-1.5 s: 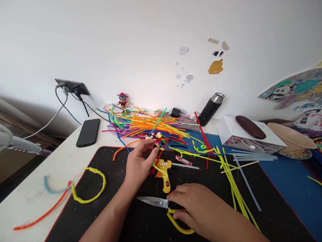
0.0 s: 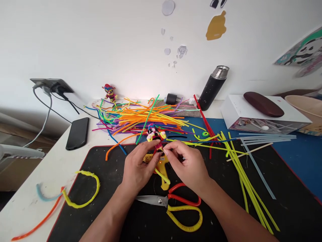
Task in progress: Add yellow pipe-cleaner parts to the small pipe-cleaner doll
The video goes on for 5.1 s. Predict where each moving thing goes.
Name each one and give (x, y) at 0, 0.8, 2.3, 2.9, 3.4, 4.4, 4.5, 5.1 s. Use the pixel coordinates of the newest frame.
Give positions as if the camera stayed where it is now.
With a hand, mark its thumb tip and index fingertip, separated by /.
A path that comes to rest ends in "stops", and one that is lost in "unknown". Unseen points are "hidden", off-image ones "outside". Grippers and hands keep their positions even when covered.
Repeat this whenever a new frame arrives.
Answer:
left hand: (158, 152)/(160, 143) (158, 152)/(165, 146) (160, 153)/(163, 145) stops
right hand: (167, 150)/(165, 153) (168, 154)/(166, 155) (170, 153)/(169, 156) stops

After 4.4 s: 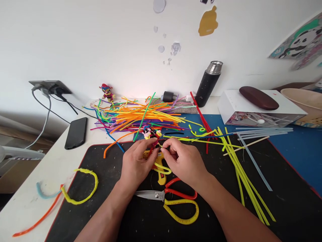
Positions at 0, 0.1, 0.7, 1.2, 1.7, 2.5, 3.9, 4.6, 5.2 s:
small multicolored pipe-cleaner doll with yellow stem: (152, 136) (153, 136) (152, 136) (153, 136) (154, 137) (158, 140) (156, 137) (157, 136) (161, 137)
right hand: (165, 149)/(164, 150) (166, 149)/(164, 150) (166, 148)/(164, 149) (167, 150)/(166, 152) (165, 149)/(166, 152) (163, 148)/(163, 151) (160, 147)/(162, 146) (161, 142)/(161, 151) (165, 142)/(162, 150)

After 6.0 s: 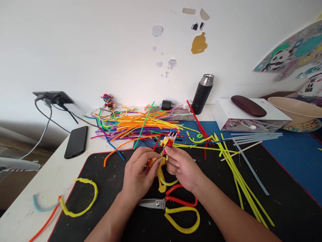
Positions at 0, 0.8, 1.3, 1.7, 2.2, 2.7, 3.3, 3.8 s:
small multicolored pipe-cleaner doll with yellow stem: (169, 141) (167, 143) (168, 144) (168, 143) (168, 142) (172, 138) (190, 127) (192, 119)
left hand: (158, 158)/(160, 158) (156, 157)/(157, 161) (159, 156)/(157, 160) (147, 147)/(148, 159) (148, 147)/(151, 151) (128, 141)/(130, 143) (144, 151)/(147, 140) (174, 152)/(176, 154)
right hand: (165, 146)/(172, 156) (163, 149)/(169, 157) (163, 150)/(170, 158) (165, 148)/(173, 158) (164, 149)/(172, 157) (169, 144)/(177, 155) (186, 131)/(194, 146) (189, 123)/(193, 137)

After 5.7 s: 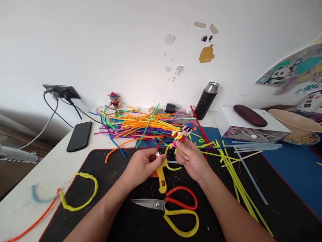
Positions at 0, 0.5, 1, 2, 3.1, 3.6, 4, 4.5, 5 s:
small multicolored pipe-cleaner doll with yellow stem: (182, 135) (177, 137) (174, 140) (173, 140) (172, 140) (170, 142) (168, 143) stops
left hand: (166, 157)/(151, 164) (162, 158)/(151, 166) (161, 159)/(152, 166) (161, 158)/(152, 165) (157, 158)/(149, 165) (154, 157)/(150, 162) stops
right hand: (176, 141)/(178, 144) (171, 144)/(175, 148) (168, 147)/(170, 149) (167, 148)/(169, 149) (166, 150)/(169, 152) (163, 152)/(166, 152) stops

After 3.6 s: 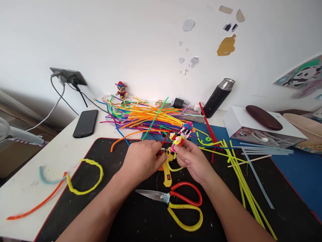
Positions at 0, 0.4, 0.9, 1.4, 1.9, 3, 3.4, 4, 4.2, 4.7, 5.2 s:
small multicolored pipe-cleaner doll with yellow stem: (180, 136) (179, 137) (178, 137) (178, 138) (179, 138) (186, 134) (186, 135) (182, 139) (182, 139) stops
small pink lighter: (160, 153) (161, 154) (162, 154) (162, 155) (161, 155) (150, 140) (150, 144) hidden hidden hidden hidden
left hand: (161, 151)/(156, 156) (162, 152)/(157, 157) (161, 152)/(157, 156) (161, 153)/(157, 157) (161, 153)/(157, 157) (148, 141)/(148, 145) (148, 139)/(146, 139) (172, 153)/(162, 163) (174, 152)/(163, 163) (170, 149)/(161, 162) (173, 155)/(165, 162)
right hand: (173, 146)/(175, 147) (172, 147)/(175, 148) (171, 147)/(173, 148) (171, 146)/(174, 148) (171, 146)/(174, 149) (184, 141)/(189, 152) (184, 143)/(190, 155) (176, 149)/(176, 152) (175, 149)/(177, 153) (174, 149)/(177, 152) (173, 149)/(175, 151)

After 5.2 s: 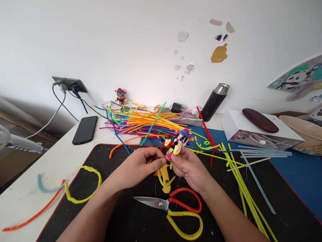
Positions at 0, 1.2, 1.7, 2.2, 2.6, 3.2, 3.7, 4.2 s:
left hand: (170, 160)/(163, 168) (168, 155)/(160, 166) (168, 162)/(163, 161) (167, 159)/(166, 161) (169, 163)/(166, 161) (171, 161)/(160, 161) (156, 146)/(148, 152) (159, 144)/(153, 149)
right hand: (170, 154)/(173, 156) (173, 153)/(177, 157) (176, 151)/(179, 157) (175, 151)/(178, 158) (175, 152)/(175, 158) (174, 152)/(178, 159) (176, 150)/(181, 159) (179, 149)/(184, 159)

